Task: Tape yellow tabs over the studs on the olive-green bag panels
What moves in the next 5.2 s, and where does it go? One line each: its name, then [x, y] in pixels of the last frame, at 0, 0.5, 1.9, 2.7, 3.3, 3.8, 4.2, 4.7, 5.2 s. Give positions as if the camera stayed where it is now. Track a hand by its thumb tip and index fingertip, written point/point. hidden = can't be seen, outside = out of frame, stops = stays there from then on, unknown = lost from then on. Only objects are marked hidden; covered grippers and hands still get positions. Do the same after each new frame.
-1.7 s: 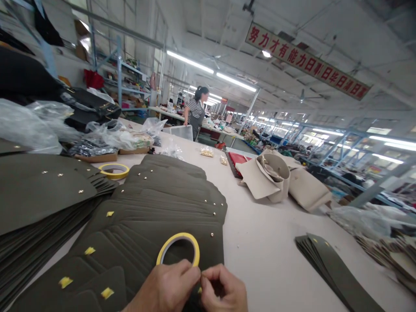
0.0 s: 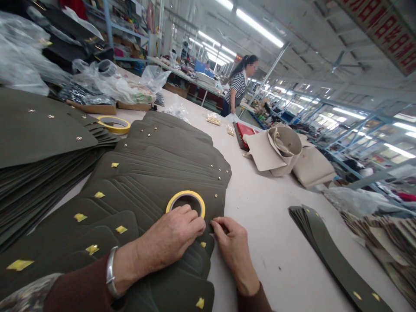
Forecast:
left hand: [197, 228]/[197, 236] [200, 227]/[209, 213] [190, 224]/[191, 229] [195, 223]/[193, 229] [200, 229]/[210, 211] unknown
right hand: [215, 223]/[211, 227] [214, 227]/[210, 220] [214, 219]/[214, 224] [214, 224]/[210, 228] [213, 228]/[208, 220] [203, 230]/[198, 228] [203, 227]/[201, 223] [221, 222]/[222, 227] [218, 236]/[216, 240]

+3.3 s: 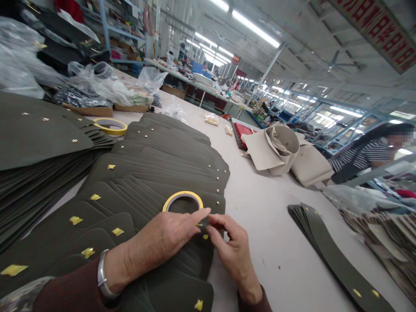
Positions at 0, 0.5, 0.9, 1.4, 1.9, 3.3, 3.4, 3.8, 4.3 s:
yellow tape roll: [183, 209] [183, 207] [184, 205] [184, 204] [185, 208] [189, 213] [190, 213] [188, 211] [184, 199]
right hand: [211, 228]/[207, 220] [201, 231]/[197, 229] [201, 228]/[199, 223] [220, 222]/[221, 227] [217, 236]/[215, 241] [214, 234]/[209, 224] [211, 234]/[205, 230] [214, 234]/[206, 237] [224, 219]/[223, 221]

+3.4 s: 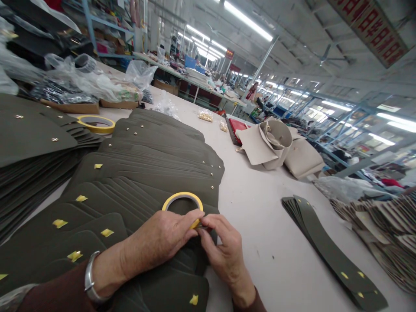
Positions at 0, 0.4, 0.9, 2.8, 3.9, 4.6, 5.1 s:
yellow tape roll: [183, 211] [181, 208] [177, 197] [184, 207] [190, 199] [184, 200] [185, 201]
left hand: [191, 230]/[202, 216] [194, 226]/[192, 234] [187, 218]/[187, 223] [196, 224]/[206, 208] [197, 216]/[199, 222] [192, 221]/[193, 224] [193, 220]/[194, 224]
right hand: [204, 230]/[198, 226] [207, 230]/[199, 233] [217, 214]/[217, 216] [207, 226]/[200, 221] [217, 213]/[217, 216] [211, 212]/[210, 212] [212, 215]/[208, 219]

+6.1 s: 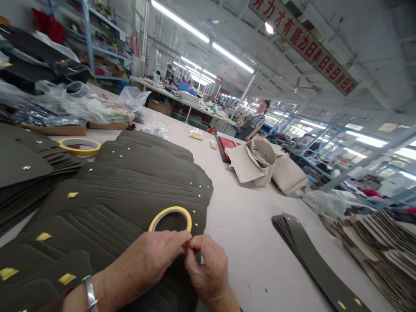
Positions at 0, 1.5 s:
yellow tape roll: [170, 225] [161, 222]
left hand: [179, 247]/[189, 247] [168, 244]/[171, 249]
right hand: [195, 247]/[187, 253] [198, 236]/[201, 237]

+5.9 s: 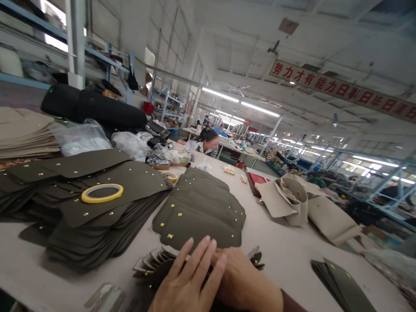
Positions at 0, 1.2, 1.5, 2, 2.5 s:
stack of olive-green bag panels: [195, 276] [200, 265] [193, 256] [190, 254] [188, 252]
left hand: [213, 276]/[224, 255] [198, 267]/[219, 241] [198, 267]/[222, 240] unknown
right hand: [212, 276]/[205, 267] outside/[257, 311] [262, 295]/[264, 281] unknown

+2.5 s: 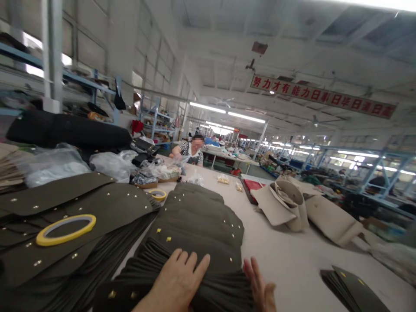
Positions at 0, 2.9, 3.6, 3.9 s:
stack of olive-green bag panels: [176, 286] [177, 279] [164, 286] [163, 285]
left hand: [191, 297]/[207, 257] [215, 283]/[208, 259] [191, 304]/[207, 256] [193, 310]/[209, 260]

